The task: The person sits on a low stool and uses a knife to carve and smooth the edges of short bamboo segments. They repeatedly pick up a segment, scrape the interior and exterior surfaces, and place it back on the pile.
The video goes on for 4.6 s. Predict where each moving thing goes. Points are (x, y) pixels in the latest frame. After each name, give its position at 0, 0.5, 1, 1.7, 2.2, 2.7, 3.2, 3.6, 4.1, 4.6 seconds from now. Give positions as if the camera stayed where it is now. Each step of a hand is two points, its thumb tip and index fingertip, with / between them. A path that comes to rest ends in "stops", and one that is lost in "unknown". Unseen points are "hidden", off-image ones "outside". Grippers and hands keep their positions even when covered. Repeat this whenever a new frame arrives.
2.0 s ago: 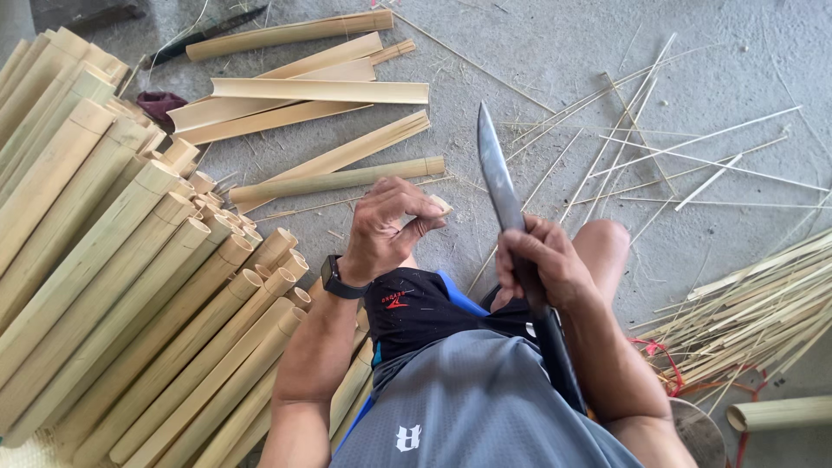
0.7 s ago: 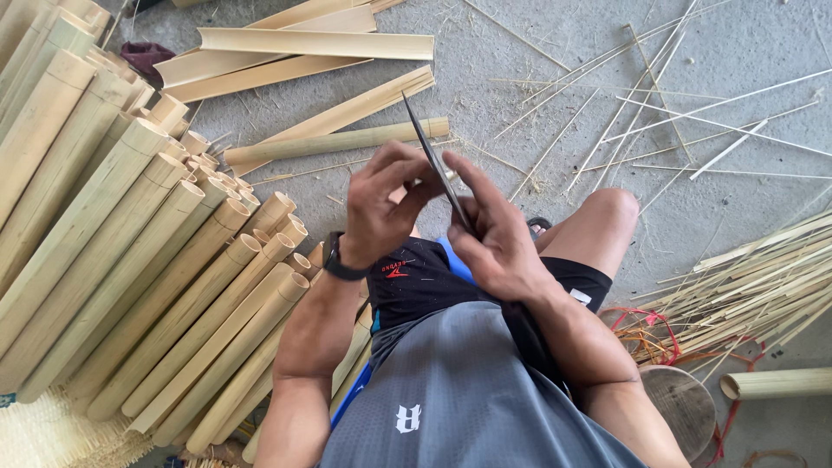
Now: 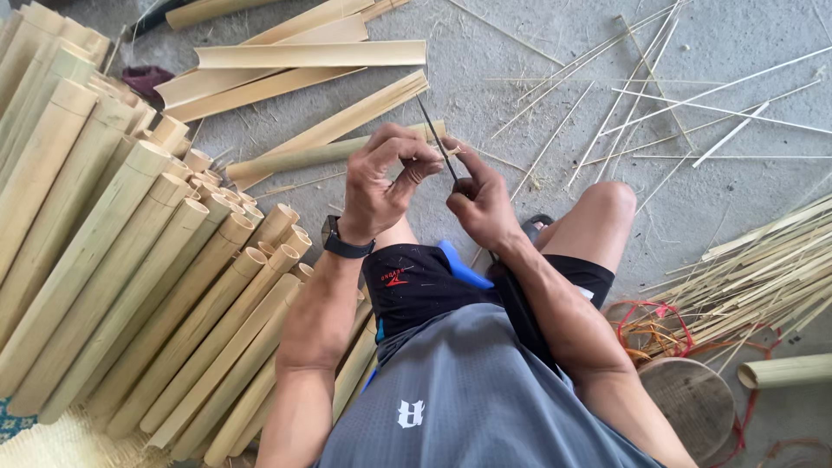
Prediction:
long knife with black handle: (474, 214) (472, 225) (480, 233) (476, 222) (473, 222) (476, 213) (473, 220) (475, 218) (473, 212) (482, 207)
narrow split bamboo slat: (442, 151) (446, 159) (447, 174) (459, 161) (453, 162) (456, 149) (461, 156) (459, 158) (461, 160) (467, 146)
left hand: (439, 164)/(432, 155) (434, 170)/(437, 157) (444, 187)/(445, 176) (446, 172)/(446, 160) (445, 169)/(446, 153) (444, 160)/(441, 152) (451, 172)/(449, 158) (449, 171)/(449, 160) (452, 170)/(448, 157) (451, 166)/(441, 154)
right hand: (454, 200)/(445, 135) (458, 222)/(466, 136) (466, 232)/(465, 147) (466, 220)/(483, 130) (459, 215)/(478, 126) (468, 203)/(486, 127) (467, 215)/(491, 130) (467, 218)/(491, 130) (459, 209)/(481, 118) (470, 209)/(486, 117)

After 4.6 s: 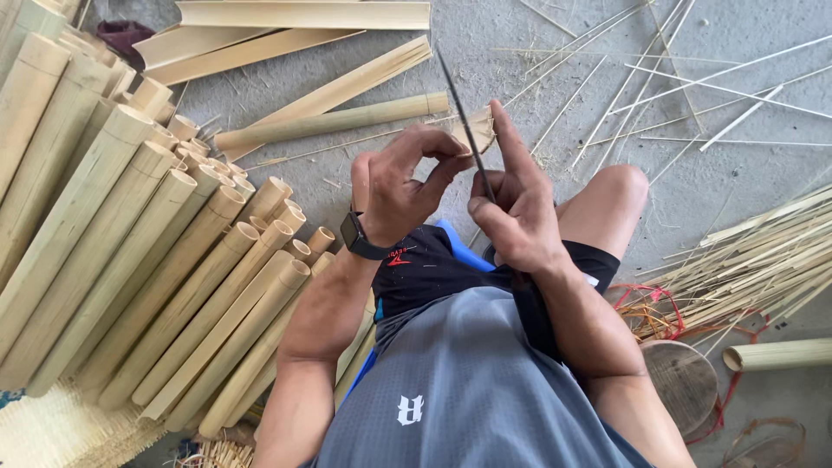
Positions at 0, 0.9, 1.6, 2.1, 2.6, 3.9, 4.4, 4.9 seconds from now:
long knife with black handle: (494, 205) (490, 216) (495, 199) (496, 230) (523, 239) (521, 247) (496, 244) (565, 250)
narrow split bamboo slat: (473, 134) (478, 139) (484, 135) (425, 89) hidden outside stops
wide pale green bamboo tube: (62, 224) (62, 224) (62, 224) (62, 224) (62, 224) (27, 236) outside hidden
left hand: (464, 162)/(455, 149) (469, 161)/(470, 145) (465, 151)/(464, 129) (420, 68)/(404, 57) (447, 6)/outside (162, 129)/(149, 122) (19, 152)/outside (398, 112)/outside
right hand: (481, 207)/(503, 109) (480, 213)/(511, 111) (479, 183)/(490, 115) (487, 229)/(487, 166) (509, 230)/(509, 188) (503, 241)/(504, 221) (485, 248)/(479, 226) (548, 223)/(544, 217)

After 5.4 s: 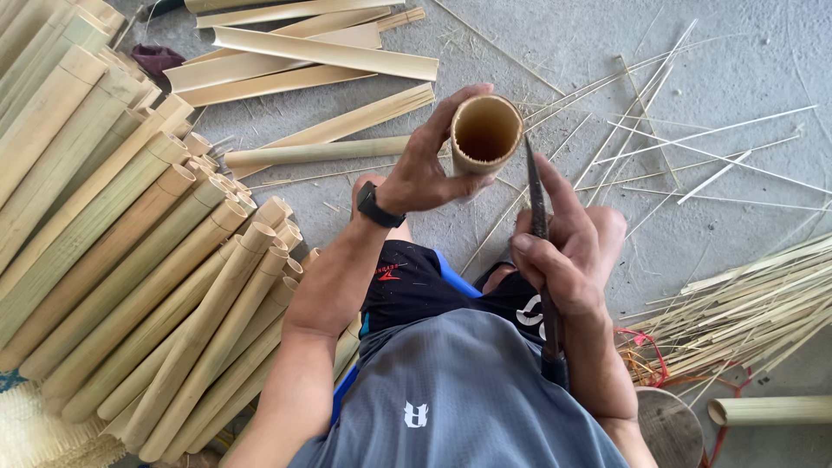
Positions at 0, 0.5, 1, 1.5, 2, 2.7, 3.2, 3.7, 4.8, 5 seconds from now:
long knife with black handle: (543, 260) (539, 259) (545, 249) (524, 243) (502, 239) (493, 245) (498, 250) (498, 254) (500, 243) (498, 240)
wide pale green bamboo tube: (484, 140) (470, 136) (465, 126) (474, 134) (462, 131) (450, 111) (453, 106) (438, 96) (530, 117) (528, 115)
left hand: (490, 178)/(478, 89) (465, 168)/(456, 77) (465, 146)/(446, 83) (457, 154)/(456, 137) (467, 163)/(463, 136) (465, 150)/(460, 140) (493, 143)/(485, 128) (488, 147)/(482, 133) (473, 174)/(473, 155) (471, 175)/(471, 157)
right hand: (525, 241)/(541, 161) (520, 230)/(533, 139) (525, 215)/(529, 156) (498, 212)/(518, 122) (481, 212)/(507, 114) (473, 213)/(482, 166) (475, 206)/(479, 172) (468, 201)/(470, 175) (484, 221)/(524, 130) (483, 218)/(521, 129)

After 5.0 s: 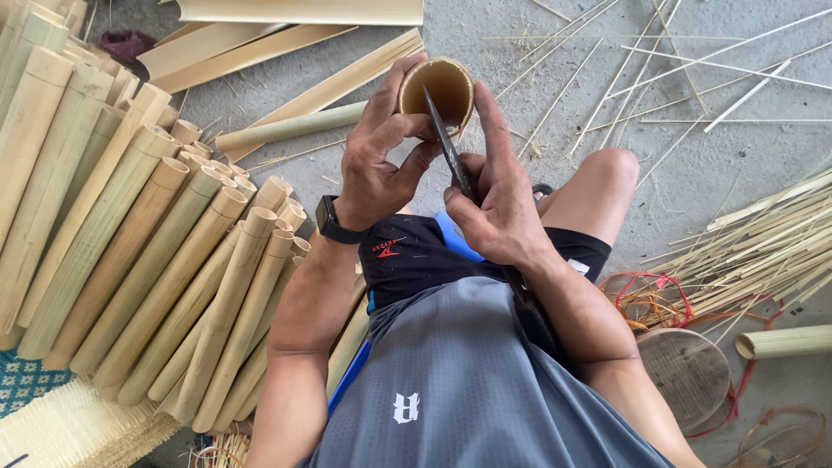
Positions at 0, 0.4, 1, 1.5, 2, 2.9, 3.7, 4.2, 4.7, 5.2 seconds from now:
long knife with black handle: (478, 214) (478, 212) (474, 225) (474, 225) (468, 208) (467, 224) (468, 225) stops
wide pale green bamboo tube: (437, 99) (427, 97) (433, 114) (430, 116) (415, 102) (424, 118) (422, 118) (411, 122) (419, 127) (417, 125)
left hand: (444, 145)/(440, 125) (441, 150)/(430, 128) (440, 158)/(438, 137) (443, 163)/(437, 138) (425, 153)/(419, 136) (436, 166)/(430, 146) (430, 165)/(426, 146) (430, 170)/(421, 155) (425, 170)/(421, 149) (432, 166)/(426, 149)
right hand: (461, 192)/(492, 85) (457, 198)/(473, 93) (460, 209)/(491, 98) (455, 210)/(483, 96) (452, 189)/(464, 100) (453, 215)/(481, 102) (456, 215)/(479, 106) (452, 223)/(463, 118) (458, 220)/(473, 114) (450, 218)/(468, 107)

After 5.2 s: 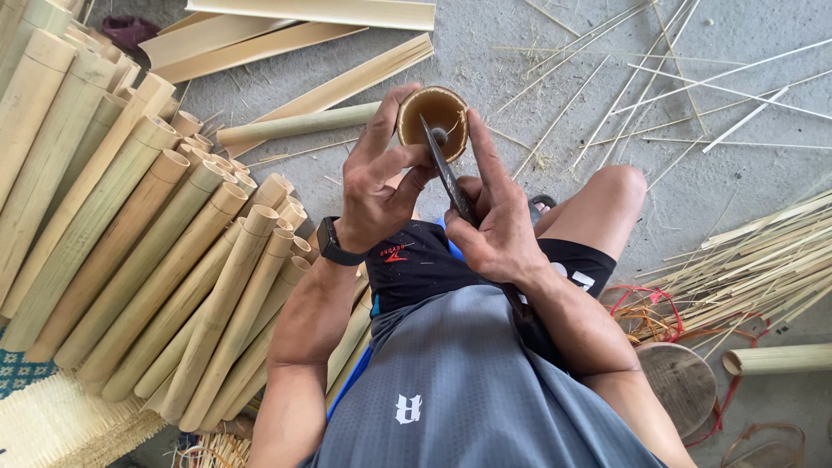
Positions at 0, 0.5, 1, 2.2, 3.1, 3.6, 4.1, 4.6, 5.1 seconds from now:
long knife with black handle: (476, 231) (474, 207) (478, 231) (482, 225) (472, 228) (485, 233) (482, 235) (486, 207) (491, 208)
wide pale green bamboo tube: (433, 125) (425, 109) (436, 125) (428, 124) (422, 132) (436, 128) (435, 132) (427, 91) (453, 85)
left hand: (445, 167)/(441, 149) (434, 156)/(427, 145) (444, 169)/(437, 151) (438, 167)/(435, 153) (438, 178)/(426, 161) (449, 167)/(436, 150) (445, 173)/(434, 161) (447, 133)/(419, 122) (469, 117)/(432, 113)
right hand: (461, 219)/(484, 110) (459, 192)/(472, 115) (462, 219)/(490, 113) (462, 203)/(479, 116) (454, 211)/(469, 121) (470, 221)/(494, 114) (461, 231)/(492, 112) (457, 171)/(461, 100) (453, 138)/(456, 144)

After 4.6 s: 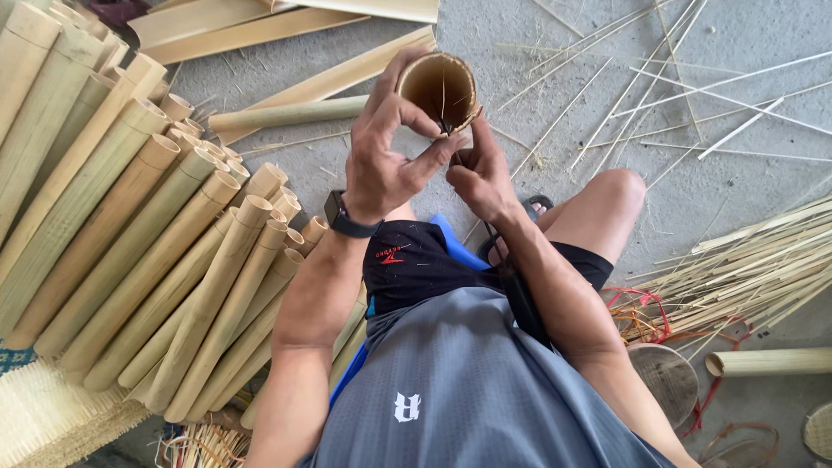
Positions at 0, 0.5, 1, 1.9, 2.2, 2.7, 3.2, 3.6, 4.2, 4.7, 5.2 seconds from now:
long knife with black handle: (487, 214) (490, 214) (514, 203) (508, 198) (551, 187) (661, 110) (492, 230) (480, 218) (472, 207) (474, 215) (476, 224)
wide pale green bamboo tube: (438, 96) (464, 91) (474, 92) (347, 128) (394, 79) (409, 78) (412, 90) (412, 88) (407, 102) stops
left hand: (456, 140)/(428, 127) (479, 124)/(441, 119) (482, 156)/(446, 154) (391, 158)/(382, 146) (431, 121)/(412, 110) (443, 119)/(425, 106) (445, 138)/(432, 124) (442, 141)/(433, 120) (437, 141)/(430, 132) (439, 149)/(432, 134) (439, 153)/(428, 140)
right hand: (459, 177)/(466, 106) (454, 143)/(457, 148) (483, 143)/(479, 125) (456, 103)/(420, 77) (518, 97)/(476, 48) outside/(675, 5) (460, 187)/(461, 97) (454, 194)/(459, 106) (443, 177)/(440, 116) (454, 198)/(466, 101) (451, 206)/(463, 103)

